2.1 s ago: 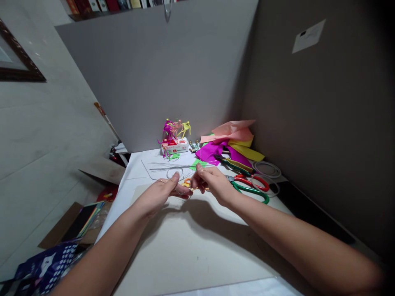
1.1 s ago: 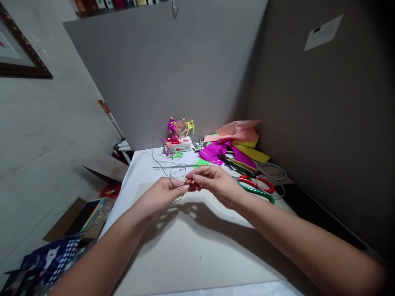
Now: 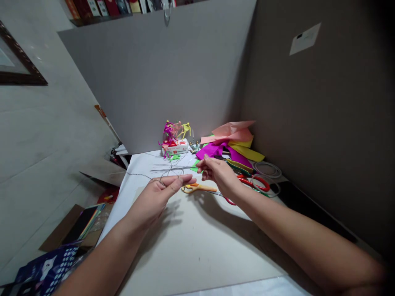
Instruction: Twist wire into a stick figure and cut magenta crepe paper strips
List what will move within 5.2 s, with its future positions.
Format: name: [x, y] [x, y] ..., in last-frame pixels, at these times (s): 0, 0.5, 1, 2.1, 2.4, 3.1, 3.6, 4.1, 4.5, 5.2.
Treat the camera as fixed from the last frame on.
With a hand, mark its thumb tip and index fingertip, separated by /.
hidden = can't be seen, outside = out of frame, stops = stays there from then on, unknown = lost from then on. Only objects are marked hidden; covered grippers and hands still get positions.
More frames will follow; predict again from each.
twisted wire stick figure: [173, 183] [171, 188] [176, 189] [174, 192] [175, 188] [181, 192] [179, 191] [179, 190] [176, 186] [174, 185]
left hand: [186, 179]/[195, 178] [181, 177]/[200, 183] [186, 177]/[195, 181] [185, 178]/[192, 177] [182, 172]/[192, 179] [183, 173]/[199, 196] [182, 173]/[199, 197] [181, 171]/[194, 195] [176, 168]/[190, 188] [176, 169]/[192, 187]
right hand: [203, 158]/[199, 167] [183, 187]/[181, 184] [192, 182]/[188, 182] [196, 186]/[195, 178] [190, 181]/[191, 176] [194, 175]/[196, 179] [193, 169]/[206, 181] [190, 179]/[208, 189] [203, 162]/[199, 180] [199, 162]/[194, 173]

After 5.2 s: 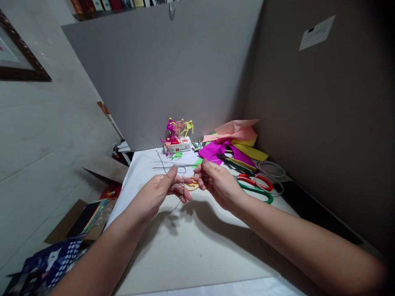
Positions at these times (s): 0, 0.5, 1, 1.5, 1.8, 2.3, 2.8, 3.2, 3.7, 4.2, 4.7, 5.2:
left hand: [179, 166]/[195, 185] [199, 191]/[208, 197] [196, 186]/[206, 191] [181, 173]/[197, 181] [189, 177]/[199, 178] [190, 175]/[195, 180] [187, 177]/[191, 170] [190, 179]/[193, 178] [187, 177]/[189, 177] [185, 177]/[191, 182] [189, 185]/[194, 191] [190, 180]/[192, 186]
right hand: [202, 160]/[197, 171] [202, 162]/[201, 165] [200, 167]/[196, 166] [186, 188]/[183, 177] [192, 179]/[189, 183] [195, 176]/[196, 168] [196, 178]/[190, 169] [195, 178]/[191, 176] [195, 177]/[193, 181] [193, 185]/[191, 185] [193, 188]/[186, 192] [196, 181]/[189, 187]

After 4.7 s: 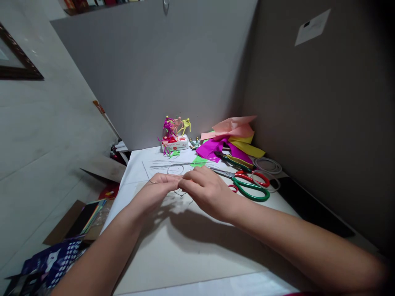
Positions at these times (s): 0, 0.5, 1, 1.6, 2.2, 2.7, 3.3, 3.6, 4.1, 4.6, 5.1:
twisted wire stick figure: [174, 184] [175, 183] [174, 186] [174, 181] [174, 181] [175, 184] [180, 190] [177, 188] [174, 177] [178, 179] [179, 173]
left hand: [185, 183]/[191, 189] [186, 178]/[189, 184] [185, 184]/[186, 183] [181, 179]/[185, 182] [188, 182]/[190, 189] [196, 183]/[200, 192] [203, 198]/[212, 196] [200, 193]/[209, 192] [181, 169]/[193, 176] [191, 175]/[195, 178] [186, 172]/[191, 177]
right hand: [189, 186]/[182, 190] [192, 179]/[186, 185] [191, 183]/[198, 187] [202, 155]/[193, 177] [189, 171]/[188, 171] [190, 169]/[190, 171] [189, 180]/[189, 180] [189, 172]/[191, 179] [184, 179]/[183, 173] [193, 172]/[189, 173] [190, 174]/[191, 178]

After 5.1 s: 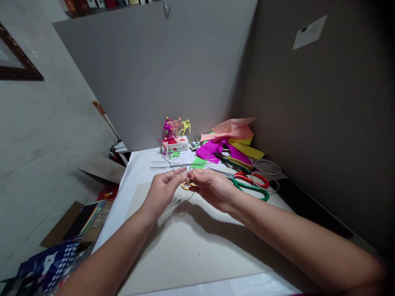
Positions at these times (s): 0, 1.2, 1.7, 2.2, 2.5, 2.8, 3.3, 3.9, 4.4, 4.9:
twisted wire stick figure: [180, 174] [183, 179] [180, 179] [180, 180] [177, 181] [179, 183] [177, 192] [179, 196] stops
left hand: [187, 173]/[191, 178] [191, 177]/[174, 166] [188, 177]/[163, 160] [188, 180]/[163, 158] [180, 178]/[162, 160] [189, 184]/[197, 187] [198, 189]/[205, 198] [203, 197]/[208, 199] [199, 191]/[204, 198] [201, 193]/[210, 191]
right hand: [191, 175]/[192, 179] [201, 187]/[188, 182] [193, 172]/[195, 174] [194, 165]/[206, 177] [207, 151]/[198, 171] [191, 166]/[193, 180] [190, 176]/[192, 181] [193, 190]/[196, 192] [189, 174]/[197, 181] [197, 172]/[202, 181]

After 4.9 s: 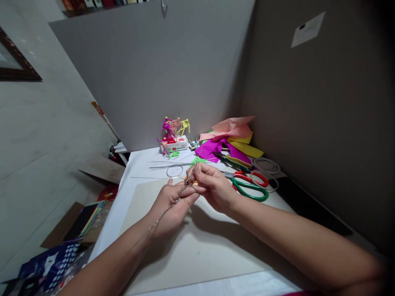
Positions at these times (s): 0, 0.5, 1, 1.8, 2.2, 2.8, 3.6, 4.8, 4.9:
twisted wire stick figure: [178, 196] [179, 192] [178, 191] [178, 185] [177, 189] [174, 187] [177, 185] [172, 185] [172, 183]
left hand: [200, 193]/[209, 190] [200, 192]/[209, 188] [187, 179]/[207, 185] [191, 176]/[204, 180] [195, 182]/[208, 183] [179, 174]/[192, 169] [183, 179]/[183, 184] [178, 178]/[185, 188] [178, 176]/[185, 186]
right hand: [195, 171]/[200, 180] [198, 164]/[201, 172] [199, 158]/[204, 166] [202, 158]/[203, 151] [204, 156]/[209, 155] [189, 175]/[188, 168] [190, 176]/[187, 179] [187, 184]/[187, 170] [185, 183]/[186, 165]

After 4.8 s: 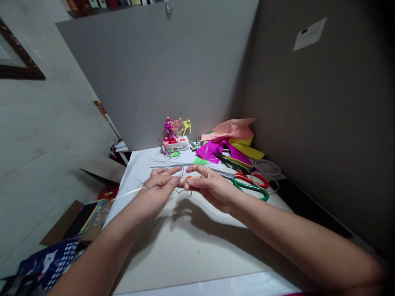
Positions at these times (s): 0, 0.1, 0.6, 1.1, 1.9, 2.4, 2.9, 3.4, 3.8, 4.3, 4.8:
left hand: [180, 177]/[187, 187] [180, 175]/[186, 185] [184, 175]/[190, 186] [184, 185]/[185, 198] [183, 180]/[190, 189] [185, 180]/[190, 185] [186, 182]/[192, 187] [194, 189]/[203, 190] [196, 192]/[205, 194] [183, 177]/[191, 175] [184, 179]/[196, 186]
right hand: [188, 183]/[189, 170] [187, 183]/[188, 165] [193, 178]/[188, 180] [193, 191]/[186, 193] [191, 177]/[190, 177] [198, 161]/[188, 170] [191, 170]/[189, 175] [189, 177]/[186, 180] [184, 177]/[193, 193] [193, 183]/[184, 169] [185, 185]/[181, 182]

